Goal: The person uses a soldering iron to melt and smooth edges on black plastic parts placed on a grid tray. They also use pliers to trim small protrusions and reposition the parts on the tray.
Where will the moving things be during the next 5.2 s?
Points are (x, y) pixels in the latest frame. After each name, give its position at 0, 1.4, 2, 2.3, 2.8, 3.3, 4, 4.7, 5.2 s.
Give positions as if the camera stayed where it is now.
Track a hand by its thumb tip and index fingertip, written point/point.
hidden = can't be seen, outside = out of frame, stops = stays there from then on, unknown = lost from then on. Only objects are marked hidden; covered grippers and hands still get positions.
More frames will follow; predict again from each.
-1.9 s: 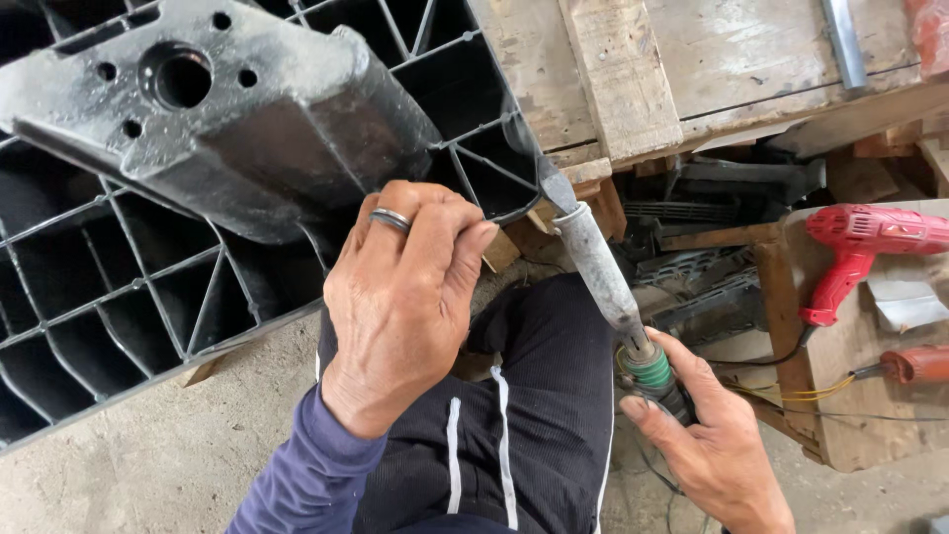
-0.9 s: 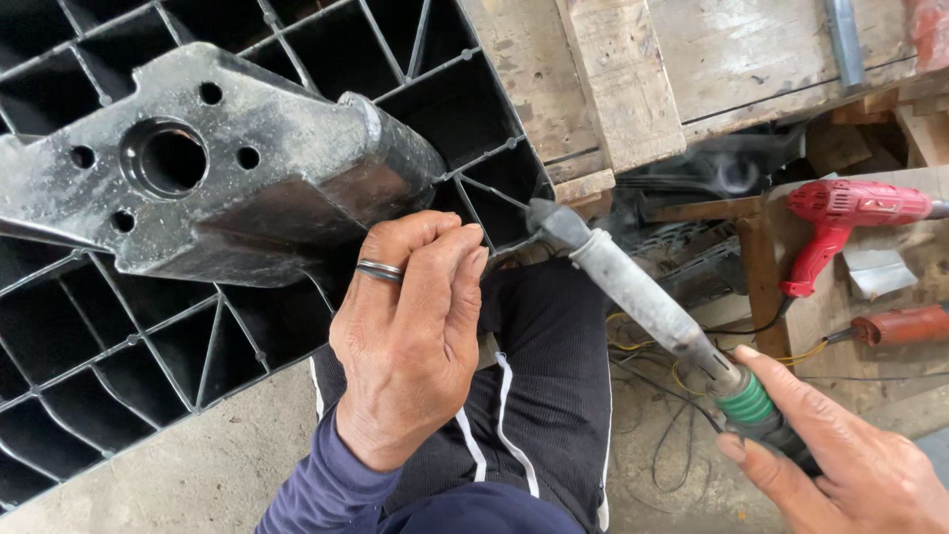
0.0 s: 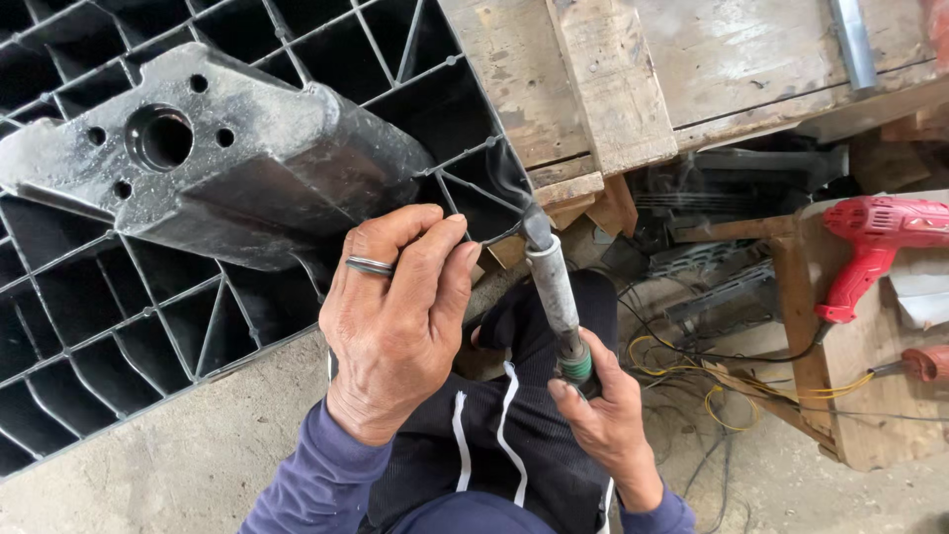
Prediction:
green-handled soldering iron: (564, 319) (663, 281) (584, 214) (545, 177) outside outside outside hidden hidden
black plastic grid pallet: (230, 200) (133, 239) (74, 149) (37, 101) outside outside outside outside outside
left hand: (472, 244)/(456, 220) (609, 165)/(554, 74) (324, 160)/(358, 161) (305, 81)/(335, 80) unknown
right hand: (553, 382)/(577, 330) (620, 378)/(619, 318) (534, 338)/(537, 261) (498, 289)/(504, 215) (501, 46)/outside outside outside outside (326, 462)/(202, 287)

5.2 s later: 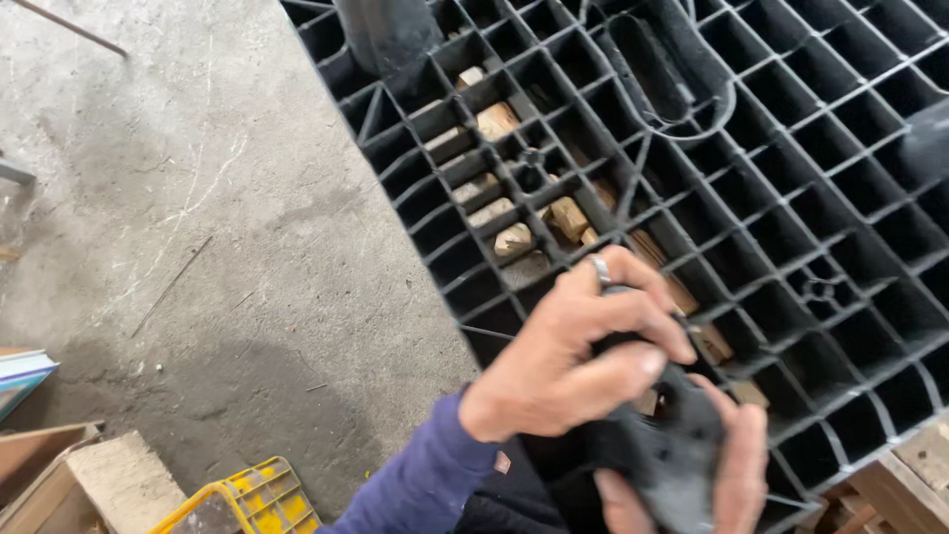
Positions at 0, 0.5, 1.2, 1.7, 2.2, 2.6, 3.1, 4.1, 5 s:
black plastic grid pallet: (667, 208) (655, 58) (785, 23) outside outside (704, 6) (674, 38) (647, 97) (895, 45)
left hand: (645, 376)/(660, 374) (547, 225)/(563, 197) (892, 342)/(852, 238) (920, 74)/(877, 64) (712, 183)/(716, 190) (731, 134)/(732, 156) (750, 66)/(744, 106) (827, 324)/(807, 267) outside
right hand: (601, 465)/(741, 399) (845, 260)/(915, 201) outside outside (774, 260)/(802, 266) (818, 253)/(788, 241) (819, 225)/(807, 200) (863, 264)/(869, 231) outside

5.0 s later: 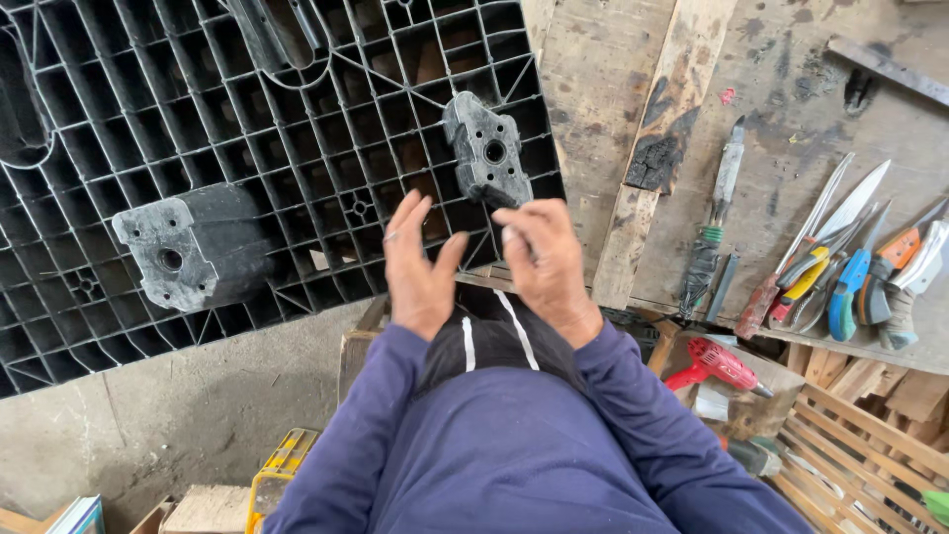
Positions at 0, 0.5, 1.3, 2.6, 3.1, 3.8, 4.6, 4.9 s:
black plastic grid pallet: (259, 156) (202, 165) (129, 204) (131, 196) (111, 215) (100, 158) (235, 210) (227, 231)
left hand: (460, 241)/(423, 202) (460, 131)/(415, 116) (376, 300)/(347, 265) (351, 327)/(332, 322) (407, 171)/(317, 150) (422, 180)/(313, 150) (438, 342)/(376, 296) (409, 330)/(349, 281)
right hand: (511, 232)/(503, 216) (474, 121)/(455, 106) (384, 298)/(376, 263) (365, 258)/(358, 242) (346, 86)/(348, 38) (324, 77)/(327, 79) (417, 276)/(411, 266) (409, 284)/(410, 242)

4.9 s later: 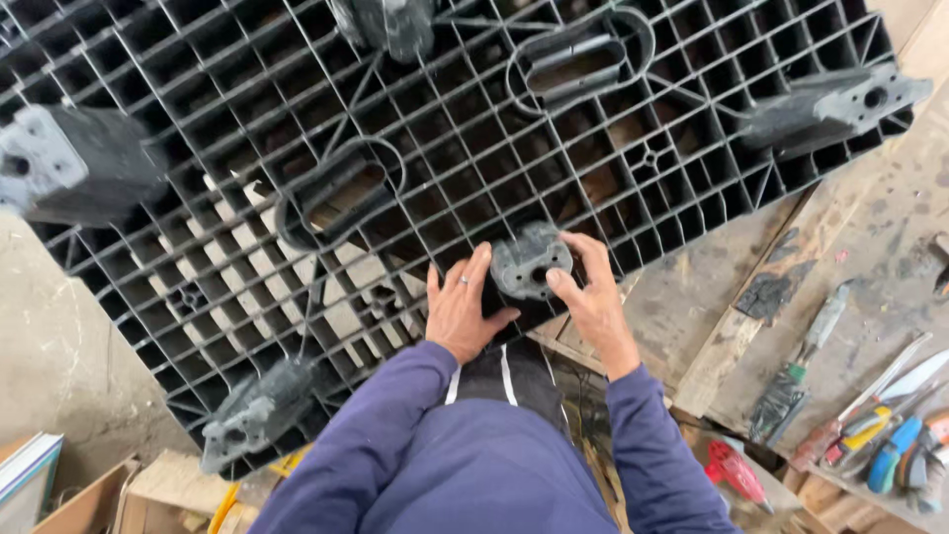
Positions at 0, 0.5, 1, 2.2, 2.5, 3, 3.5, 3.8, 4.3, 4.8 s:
black plastic grid pallet: (400, 148) (410, 106) (455, 97) (396, 190) (372, 199) (394, 195) (415, 195) (456, 168) (579, 113) (651, 85)
left hand: (514, 307)/(485, 241) (534, 270)/(505, 204) (516, 186)/(515, 183) (501, 288)/(445, 240) (488, 310)/(451, 256) (436, 319)/(433, 306) (420, 299)/(451, 304) (388, 289)/(407, 298) (461, 325)/(469, 354) outside
right hand: (550, 267)/(564, 229) (532, 254)/(560, 217) (518, 254)/(538, 202) (537, 237)/(539, 213) (544, 229)/(544, 206) (555, 231)/(557, 207) (549, 243)/(545, 210) (546, 270)/(552, 235) (574, 285)/(572, 269) outside

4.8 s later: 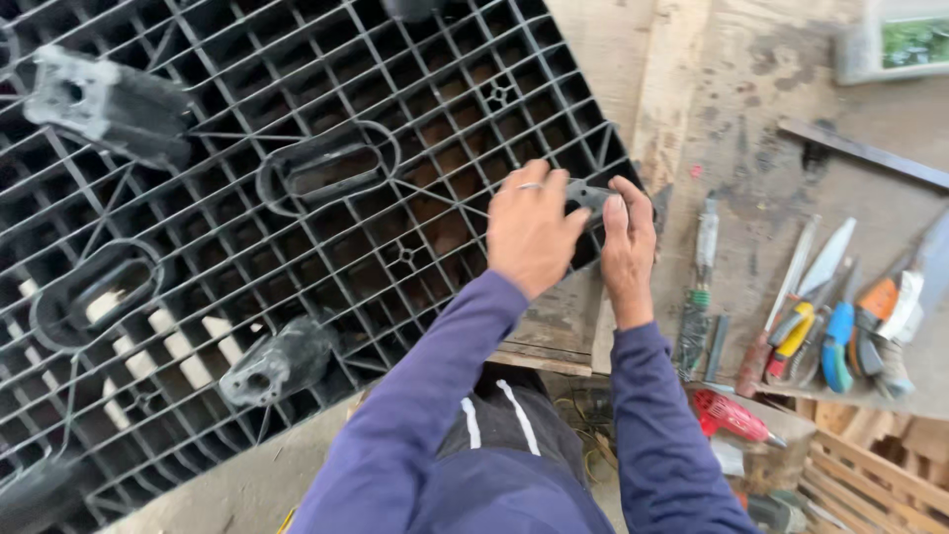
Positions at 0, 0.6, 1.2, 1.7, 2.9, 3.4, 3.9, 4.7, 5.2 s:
black plastic grid pallet: (267, 200) (290, 157) (313, 168) (324, 180) (252, 313) (220, 261) (198, 270) (201, 223) (217, 198)
left hand: (585, 214)/(561, 178) (617, 162)/(598, 168) (554, 318)/(543, 299) (508, 388)/(493, 364) (389, 314)/(362, 299) (390, 315)/(368, 305) (390, 316)/(373, 309) (453, 212)/(352, 198) (429, 308)/(351, 266)
right hand: (617, 201)/(617, 187) (638, 162)/(612, 167) (565, 321)/(557, 316) (510, 400)/(510, 380) (449, 308)/(444, 282) (377, 191)/(358, 116) (364, 190)/(349, 134) (334, 189)/(319, 117) (344, 265)/(344, 195)

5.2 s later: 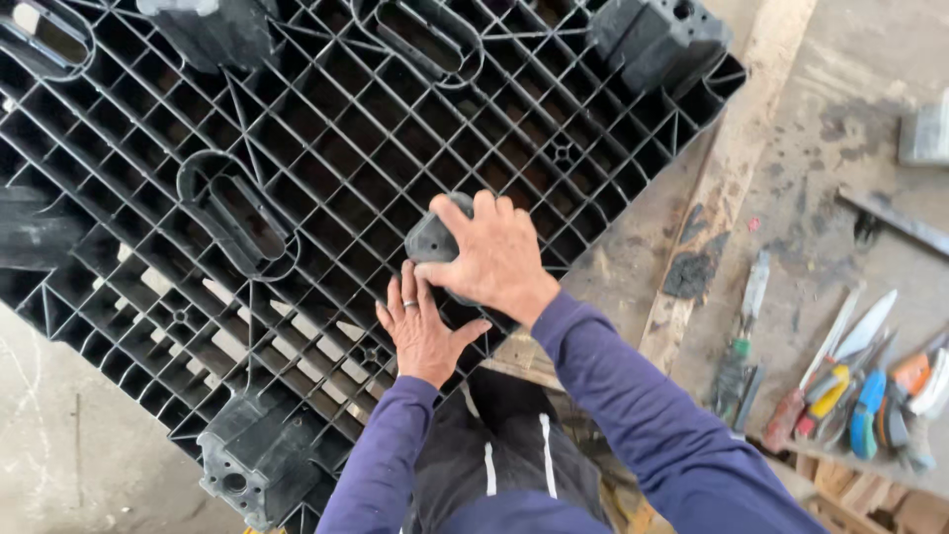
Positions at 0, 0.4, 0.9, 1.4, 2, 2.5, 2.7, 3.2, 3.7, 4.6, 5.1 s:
green-handled soldering iron: (743, 338) (743, 338) (743, 338) (726, 301) (702, 364) (549, 348) (543, 339) (540, 331) stops
black plastic grid pallet: (304, 185) (282, 138) (305, 138) (406, 203) (396, 202) (345, 195) stops
left hand: (489, 323)/(415, 268) (471, 340)/(411, 281) (457, 326)/(405, 271) (594, 331)/(596, 296) (512, 217)/(508, 200) (515, 173)/(493, 165) (514, 175)/(491, 165) (516, 172)/(495, 162) (511, 174)/(492, 164) (505, 170)/(485, 160) (507, 167)/(488, 160)
right hand: (427, 274)/(439, 203) (419, 287)/(441, 220) (419, 276)/(449, 214) (713, 324)/(754, 327) (676, 394)/(688, 391) (550, 397)/(573, 353) (541, 388)/(565, 347) (541, 370)/(561, 331) (554, 372)/(567, 330) (559, 377)/(563, 335) (544, 370)/(555, 331)

